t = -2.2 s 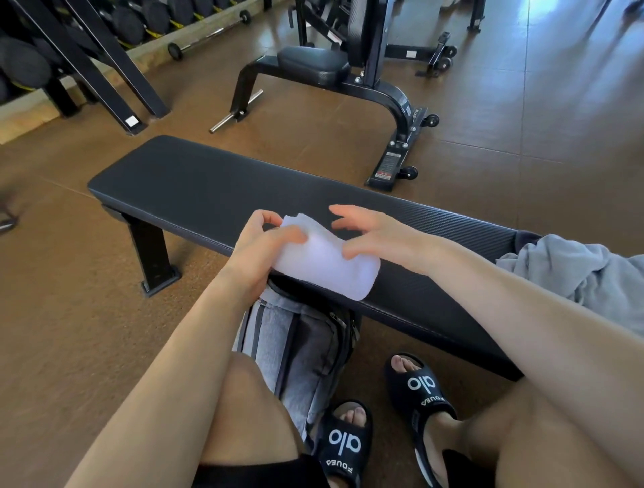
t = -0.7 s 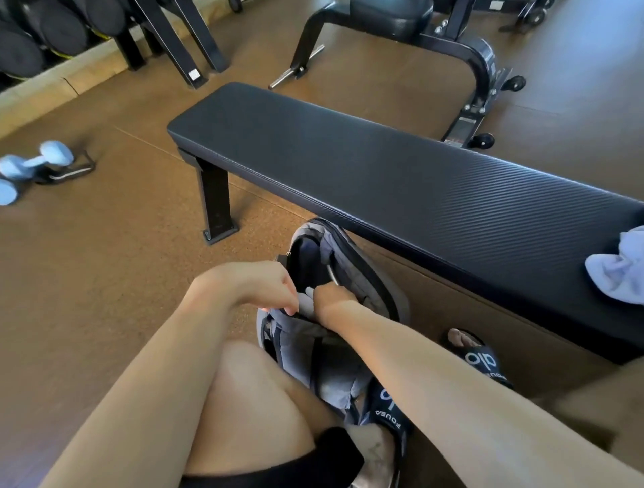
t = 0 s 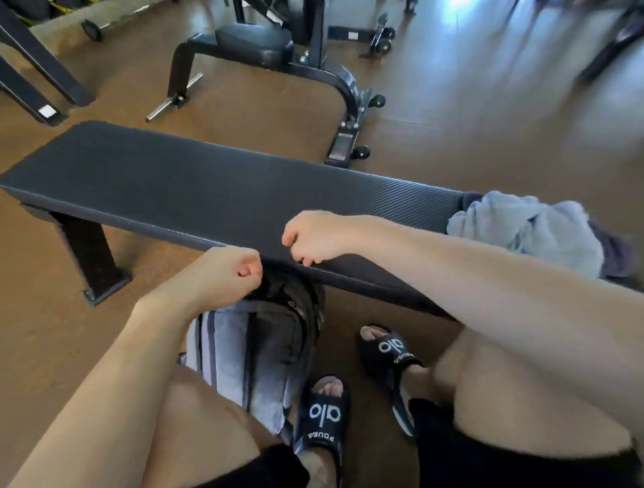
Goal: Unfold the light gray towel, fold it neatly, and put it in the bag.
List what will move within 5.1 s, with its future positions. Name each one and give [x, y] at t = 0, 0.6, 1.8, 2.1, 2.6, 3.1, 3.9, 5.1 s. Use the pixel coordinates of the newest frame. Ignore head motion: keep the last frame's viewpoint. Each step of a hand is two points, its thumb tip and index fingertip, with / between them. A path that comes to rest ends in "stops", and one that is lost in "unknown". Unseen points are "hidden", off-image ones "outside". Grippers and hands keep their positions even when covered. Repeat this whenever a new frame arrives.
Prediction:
light gray towel: [528, 233] [531, 248] [378, 202] [388, 206] [392, 218] [388, 235] [373, 236] [356, 203]
left hand: [252, 275]/[254, 284] [462, 247]/[447, 200] [328, 148]/[334, 160] [328, 180]/[325, 191] [356, 177]/[355, 180] [340, 212]/[362, 200] [292, 192]/[295, 190] [243, 139]/[241, 152]
right hand: [301, 253]/[294, 257] [480, 238]/[485, 224] [376, 204]/[380, 195] [401, 157]/[421, 161] [374, 183]/[361, 134] [367, 209]/[375, 200] [440, 182]/[420, 179] [429, 163]/[415, 159]

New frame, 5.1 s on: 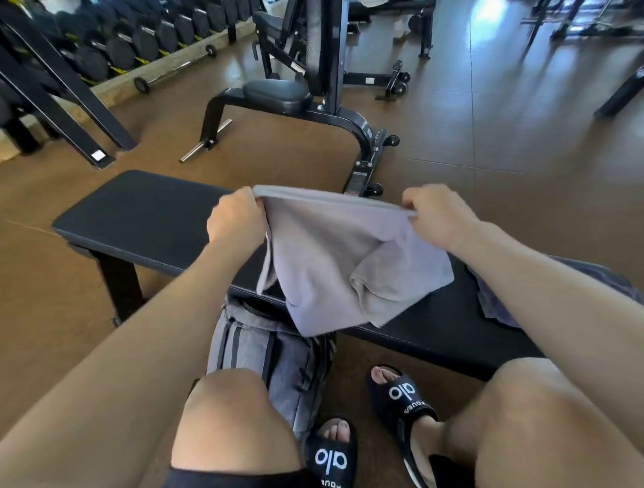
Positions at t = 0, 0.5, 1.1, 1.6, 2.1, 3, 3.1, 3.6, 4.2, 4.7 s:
light gray towel: [347, 257] [332, 200] [297, 270] [294, 265] [287, 263] [305, 266] stops
left hand: [250, 196]/[249, 206] [217, 179]/[213, 153] [183, 294]/[192, 263] [381, 273]/[362, 261] [337, 260]/[345, 257] [371, 266]/[365, 242] [375, 265]/[370, 231] [394, 267]/[380, 231] [405, 255]/[385, 222] [386, 258]/[371, 227]
right hand: [420, 215]/[408, 210] [437, 213]/[416, 201] [371, 324]/[358, 310] [380, 255]/[376, 259] [372, 252]/[374, 241] [437, 235]/[438, 219] [427, 237]/[428, 216] [405, 236]/[407, 219] [430, 222]/[426, 217] [425, 241]/[427, 222]

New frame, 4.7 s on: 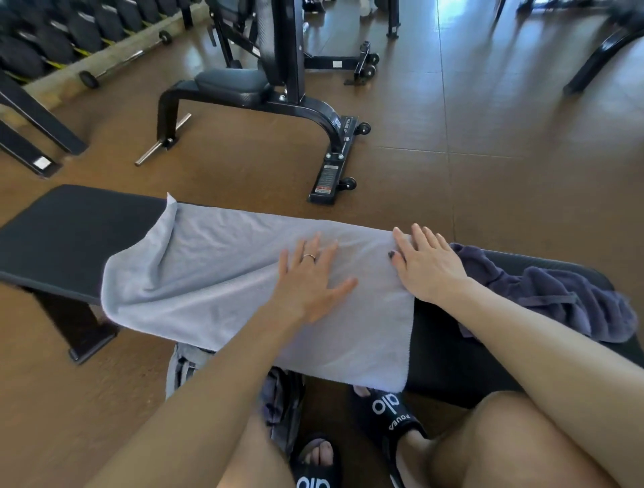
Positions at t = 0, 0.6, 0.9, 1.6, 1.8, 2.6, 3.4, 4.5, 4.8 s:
light gray towel: [264, 290] [281, 290] [270, 295] [245, 293] [249, 295] [243, 288] [252, 290] [237, 281] [204, 276]
left hand: [352, 275]/[334, 239] [153, 259]/[147, 249] [144, 252]/[124, 238] [80, 263]/[68, 265] [66, 279]/[51, 276] [144, 251]/[135, 235] [205, 249]/[197, 223] [357, 333]/[348, 329] [166, 267]/[164, 284]
right hand: [394, 250]/[396, 227] [282, 275]/[282, 249] [243, 251]/[243, 231] [183, 226]/[181, 213] [185, 222]/[183, 209] [162, 208]/[162, 201] [330, 217]/[342, 227] [394, 221]/[390, 202] [313, 178]/[314, 173]

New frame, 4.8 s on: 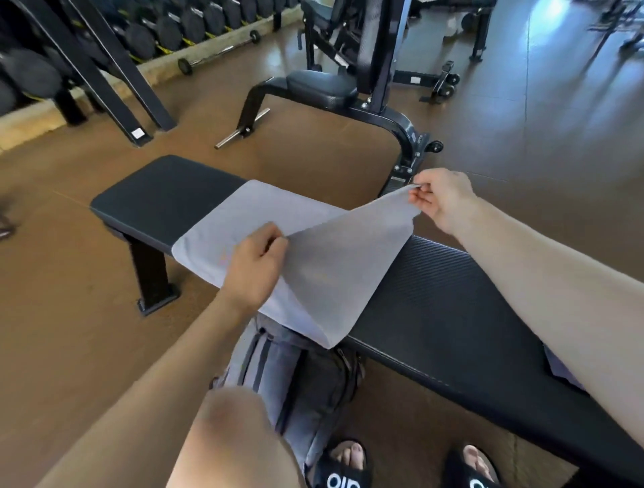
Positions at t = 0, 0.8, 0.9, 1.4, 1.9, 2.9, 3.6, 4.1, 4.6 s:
light gray towel: [307, 257] [266, 252] [264, 253] [269, 243] [366, 292] [375, 296] [368, 297] [382, 312] [387, 315]
left hand: [277, 242]/[277, 255] [183, 250]/[176, 256] [182, 249]/[173, 254] [263, 289]/[234, 285] [337, 348]/[322, 334] [274, 267]/[271, 271] [373, 245]/[366, 228] [401, 263]/[402, 262] [398, 253]/[397, 258]
right hand: [413, 185]/[415, 181] [282, 194]/[296, 184] [289, 193]/[306, 188] [351, 207]/[363, 215] [469, 270]/[484, 273] [368, 219]/[366, 219] [394, 251]/[400, 242] [414, 262]/[413, 257] [415, 262]/[409, 248]

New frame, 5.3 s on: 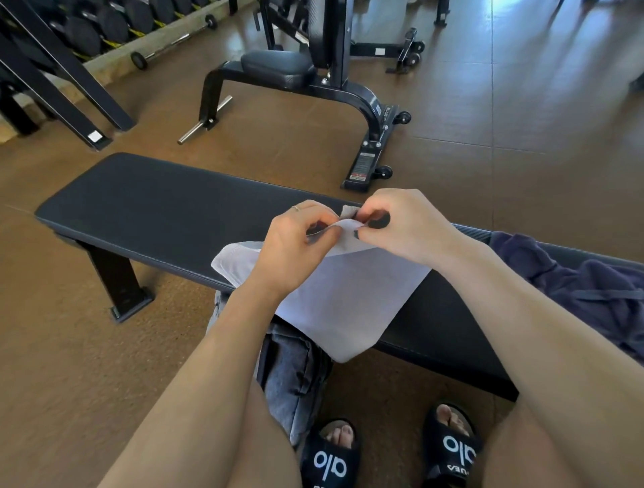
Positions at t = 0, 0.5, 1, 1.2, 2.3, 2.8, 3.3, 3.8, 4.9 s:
light gray towel: [337, 290] [338, 290] [338, 289] [338, 290] [338, 287] [343, 277] [347, 270] [368, 238] [370, 206]
left hand: [334, 229]/[338, 231] [334, 225]/[337, 228] [333, 222]/[335, 224] [337, 221]/[338, 223] [327, 242]/[330, 239] [272, 253]/[270, 255] [256, 261]/[252, 263] [270, 183]/[268, 190] [237, 123]/[237, 118]
right hand: [356, 229]/[357, 227] [354, 236]/[353, 235] [355, 220]/[356, 217] [350, 215]/[349, 220] [374, 214]/[358, 219] [400, 192]/[389, 192] [424, 184]/[414, 180] [509, 137]/[505, 128] [524, 112]/[514, 98]

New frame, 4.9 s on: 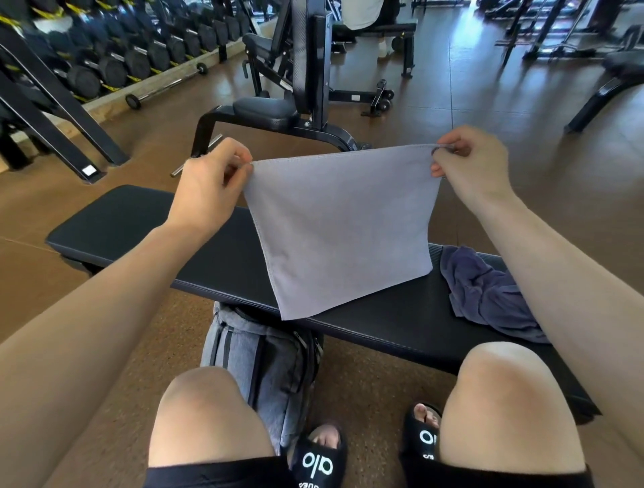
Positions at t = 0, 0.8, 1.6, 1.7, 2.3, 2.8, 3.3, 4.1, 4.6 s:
light gray towel: [344, 223] [330, 151] [341, 273] [342, 276] [345, 284] [345, 284] [339, 275] [325, 266] [305, 275]
left hand: [247, 164]/[246, 161] [240, 130]/[247, 128] [251, 297]/[253, 301] [249, 297]/[250, 301] [337, 234]/[337, 216] [331, 228]/[330, 207] [413, 348]/[392, 317] [291, 275]/[281, 284] [252, 304]/[251, 315]
right hand: [446, 157]/[437, 148] [447, 135]/[438, 136] [401, 318]/[410, 326] [405, 326]/[413, 333] [367, 253]/[372, 232] [389, 249]/[399, 230] [419, 237]/[424, 219] [380, 198]/[380, 179] [303, 214]/[303, 199]

